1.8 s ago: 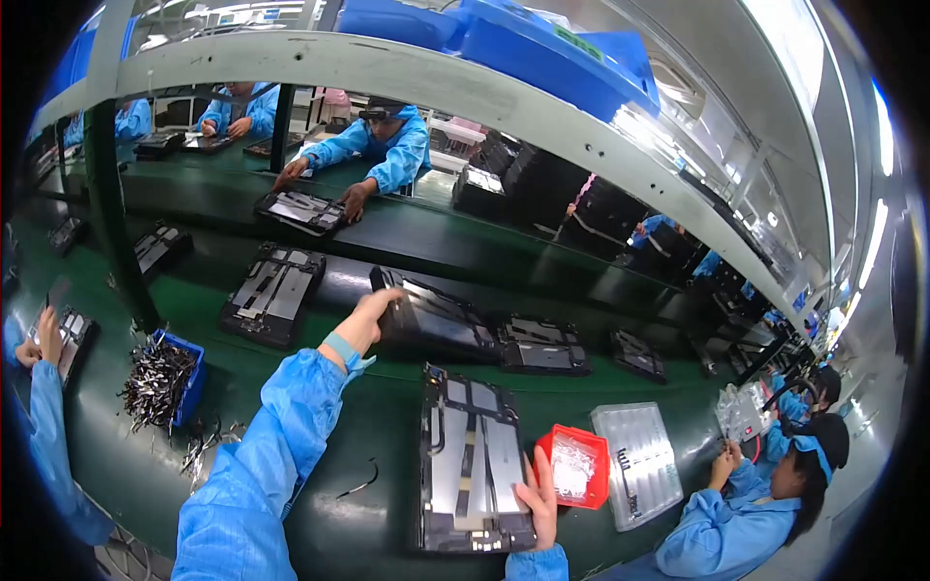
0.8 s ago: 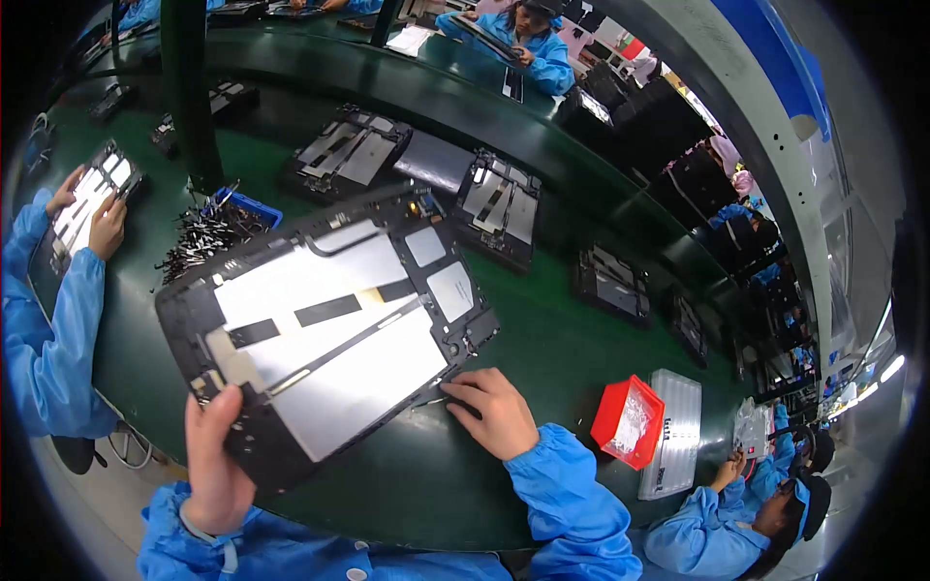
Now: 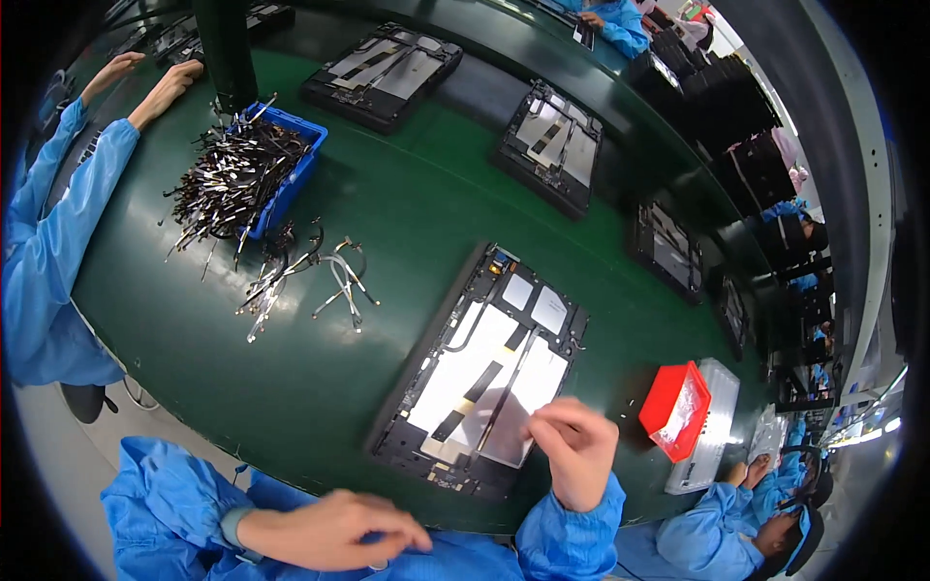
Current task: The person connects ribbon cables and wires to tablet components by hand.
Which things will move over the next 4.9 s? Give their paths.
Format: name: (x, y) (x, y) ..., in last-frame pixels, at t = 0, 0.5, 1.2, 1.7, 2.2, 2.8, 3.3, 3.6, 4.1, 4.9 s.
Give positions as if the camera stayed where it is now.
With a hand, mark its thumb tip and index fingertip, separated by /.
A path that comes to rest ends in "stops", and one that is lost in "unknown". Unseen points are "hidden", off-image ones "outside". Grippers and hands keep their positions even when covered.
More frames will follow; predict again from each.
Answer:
open tablet assembly on black foam tray: (482, 370) (482, 370) (482, 370) (482, 370) (482, 370) (482, 370) (482, 370) (482, 370) (506, 374) (620, 391)
open tablet assembly on black foam tray: (668, 248) (668, 248) (668, 248) (668, 248) (668, 248) (668, 248) (668, 248) (668, 248) (668, 248) (580, 186)
thin black ribbon cable: (474, 353) (465, 348) (450, 363) (447, 366) (465, 346) (469, 340) (471, 341) (469, 346) (478, 337) (623, 338)
left hand: (403, 536)/(424, 525) (368, 405)/(398, 377) (392, 392)/(420, 377) (383, 398)/(409, 386) (437, 424)/(440, 412) (442, 414)/(433, 413) (444, 414)/(432, 413) (443, 421)/(439, 405) (420, 427)/(419, 350) (546, 167)/(509, 146)
right hand: (531, 425)/(530, 408) (464, 364)/(469, 345) (459, 377)/(466, 354) (462, 374)/(467, 355) (472, 365)/(479, 345) (482, 345)/(490, 327) (494, 338)/(501, 311) (481, 371)/(482, 329) (546, 430)/(581, 390) (624, 444)/(641, 408)

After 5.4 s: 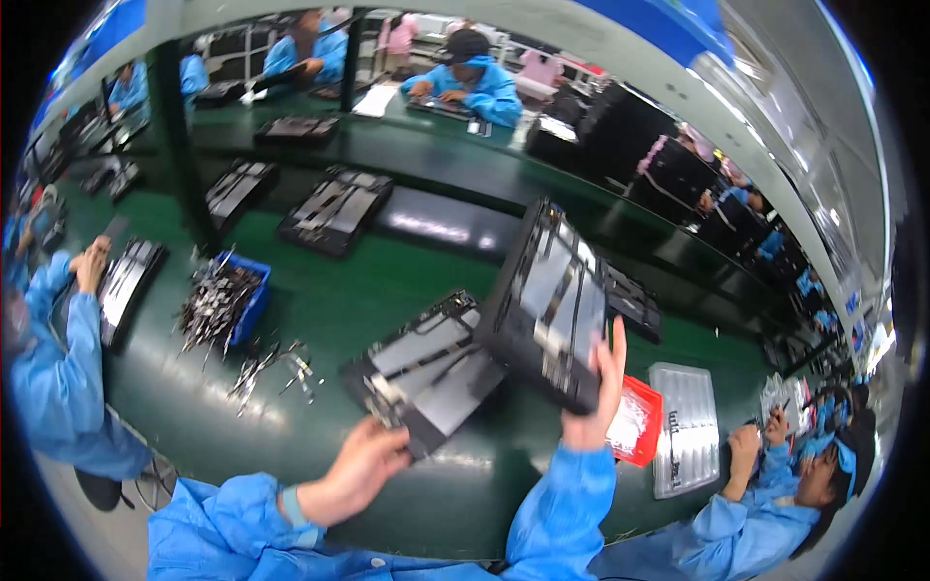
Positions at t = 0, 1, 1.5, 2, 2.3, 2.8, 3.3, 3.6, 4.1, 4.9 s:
open tablet assembly on black foam tray: (549, 306) (350, 233) stops
open tablet assembly on black foam tray: (427, 372) (444, 439) stops
thin black ribbon cable: hidden (321, 385) (317, 388) (314, 389) (297, 381) (289, 390) (325, 398) (368, 418) (398, 481) (424, 475)
left hand: (410, 433)/(408, 413) (439, 532)/(461, 497) (403, 549)/(417, 531) (341, 533)/(353, 514) (331, 533)/(342, 514) (262, 445)/(266, 426) (299, 420)/(319, 406) (334, 455)/(354, 448) (375, 488)/(395, 469) (372, 504)/(401, 484)
right hand: (605, 347)/(615, 321) (319, 371)/(321, 355) (303, 367)/(299, 353) (302, 373)/(293, 363) (294, 376)/(286, 367) (298, 368)/(297, 361) (333, 364)/(329, 354) (379, 408)/(366, 386) (399, 485)/(400, 461) (638, 442)/(642, 437)

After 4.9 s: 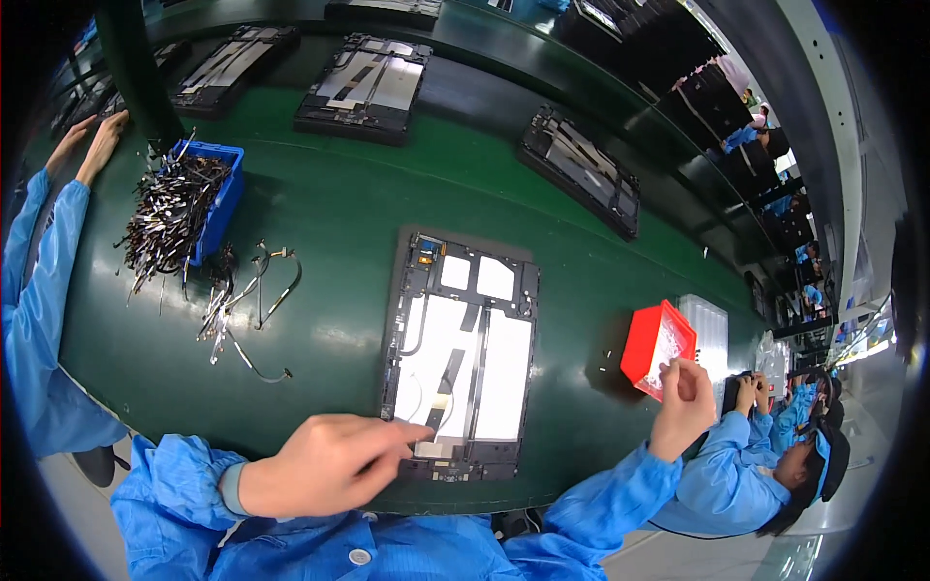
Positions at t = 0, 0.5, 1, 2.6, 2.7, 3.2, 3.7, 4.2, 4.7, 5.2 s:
open tablet assembly on black foam tray: (461, 356) (461, 356) (461, 356) (461, 356) (461, 356) (461, 356) (461, 356) (461, 356) (465, 351) (629, 178)
thin black ribbon cable: (448, 408) (422, 397) (423, 357) (430, 329) (428, 334) (429, 337) (430, 338) (427, 345) (424, 339) hidden
left hand: (388, 451)/(423, 426) (382, 443)/(407, 406) (348, 403)/(362, 383) (404, 401)/(405, 386) (406, 403)/(405, 388) (416, 424)/(406, 393) (417, 426)/(412, 390) (387, 462)/(384, 396) (386, 413)/(397, 352) (347, 344)/(372, 287)
right hand: (665, 369)/(669, 364) (538, 391)/(533, 367) (428, 368)/(425, 354) (441, 336)/(439, 318) (443, 328)/(442, 312) (443, 327)/(445, 310) (452, 354)/(443, 313) (536, 400)/(550, 361) (518, 420)/(549, 374) (654, 206)/(667, 185)

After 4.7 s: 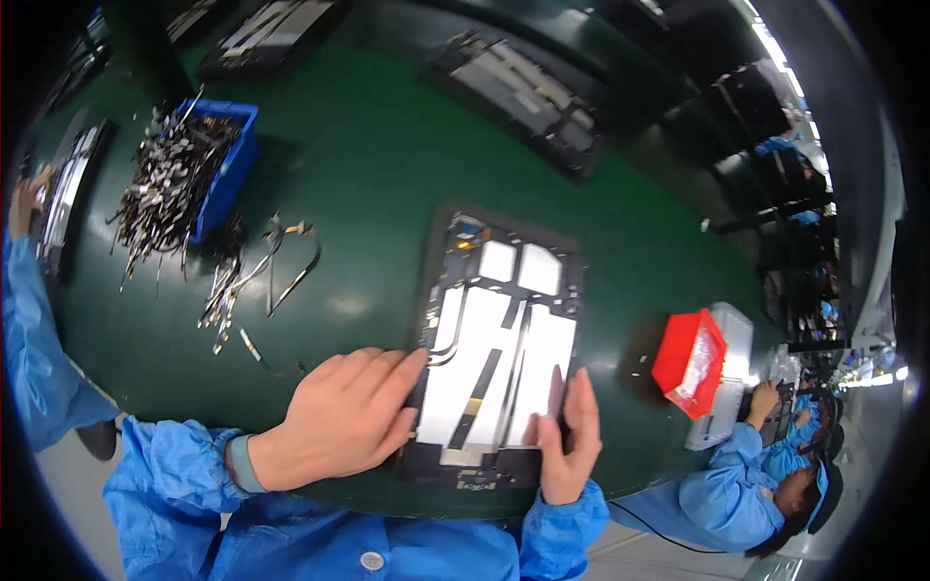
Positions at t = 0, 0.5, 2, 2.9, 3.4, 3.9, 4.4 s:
open tablet assembly on black foam tray: (496, 349) (673, 171) (556, 102) stops
thin black ribbon cable: (311, 264) (311, 264) (311, 264) (345, 273) (430, 416) (459, 464) (483, 462)
left hand: (406, 413)/(422, 348) (369, 345)/(404, 281) (495, 512)/(514, 503) (328, 294)/(320, 288) (428, 430)/(438, 392) (458, 489)/(474, 441) (459, 476)/(478, 450)
right hand: (541, 421)/(578, 374) (693, 204)/(707, 183) (598, 169)/(592, 141) (558, 177)/(547, 137) (455, 426)/(447, 398) (470, 453)/(471, 429) (517, 441)/(526, 434)

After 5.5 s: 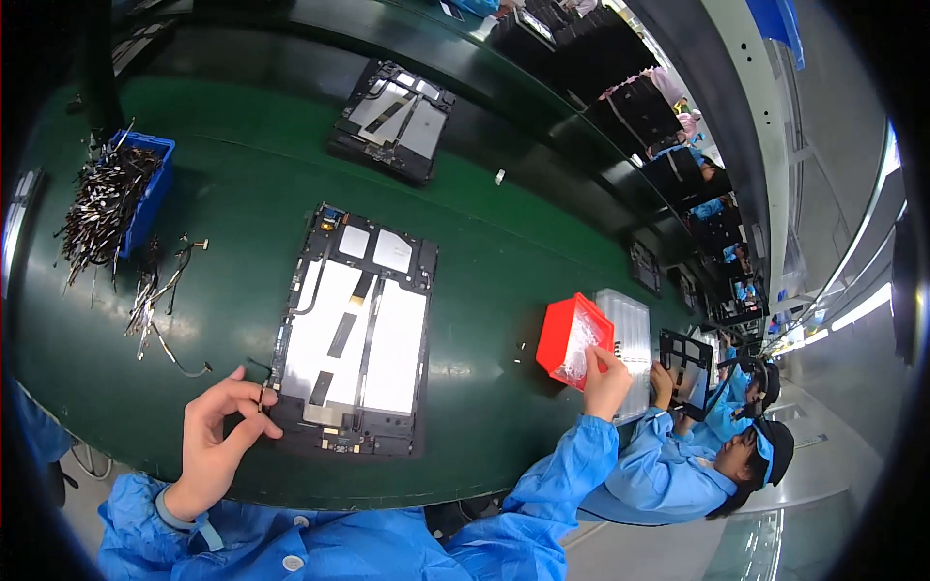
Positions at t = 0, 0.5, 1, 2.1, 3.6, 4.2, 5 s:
thin black ribbon cable: (263, 385) (326, 421) (317, 419) (305, 327) (336, 301) stops
left hand: (263, 420)/(268, 401) (314, 457)/(323, 444) (326, 470)/(334, 449) (276, 360)/(295, 345) (323, 369)/(329, 351) (325, 366)/(328, 346) (338, 369)/(330, 354)
right hand: (593, 357)/(598, 347) (406, 406)/(378, 367) (349, 434)/(318, 408) (327, 334)/(318, 273) (348, 298)/(348, 280) stops

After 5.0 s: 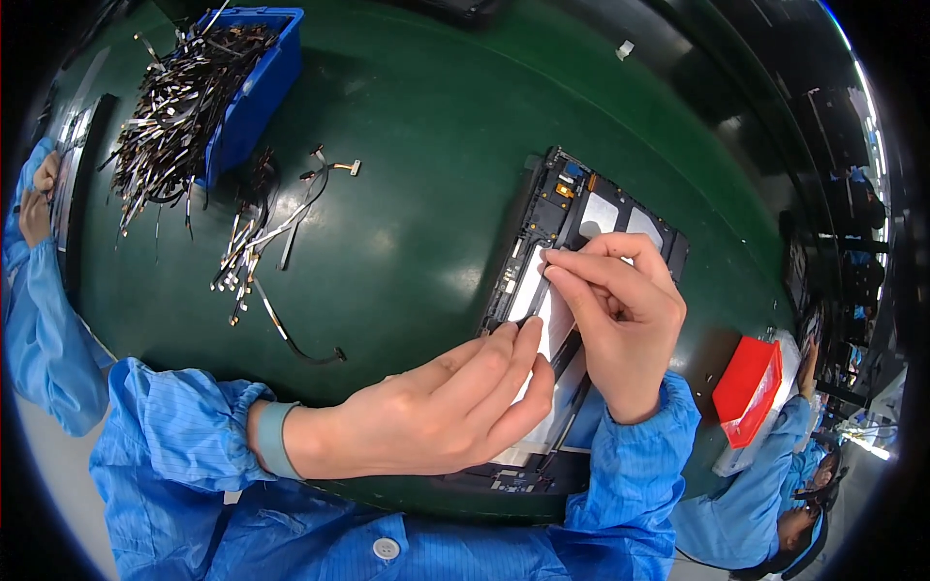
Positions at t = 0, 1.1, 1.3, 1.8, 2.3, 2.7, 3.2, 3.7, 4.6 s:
open tablet assembly on black foam tray: (573, 321) (573, 321) (573, 321) (573, 321) (573, 321) (573, 321) (573, 321) (573, 321) outside
left hand: (515, 384)/(510, 361) (517, 408)/(515, 360) (514, 407)/(514, 359) (517, 405)/(516, 355) (519, 406)/(523, 354) (514, 406)/(519, 354) (456, 398)/(483, 347) (427, 352)/(471, 304) (351, 167)/(351, 151)
right hand: (558, 276)/(561, 249) (570, 266)/(584, 243) (569, 258)/(583, 249) (583, 257)/(596, 237) (574, 312)/(574, 258) (598, 293)/(602, 247) (598, 443)/(607, 410) (524, 502)/(578, 439) (569, 95)/(589, 44)

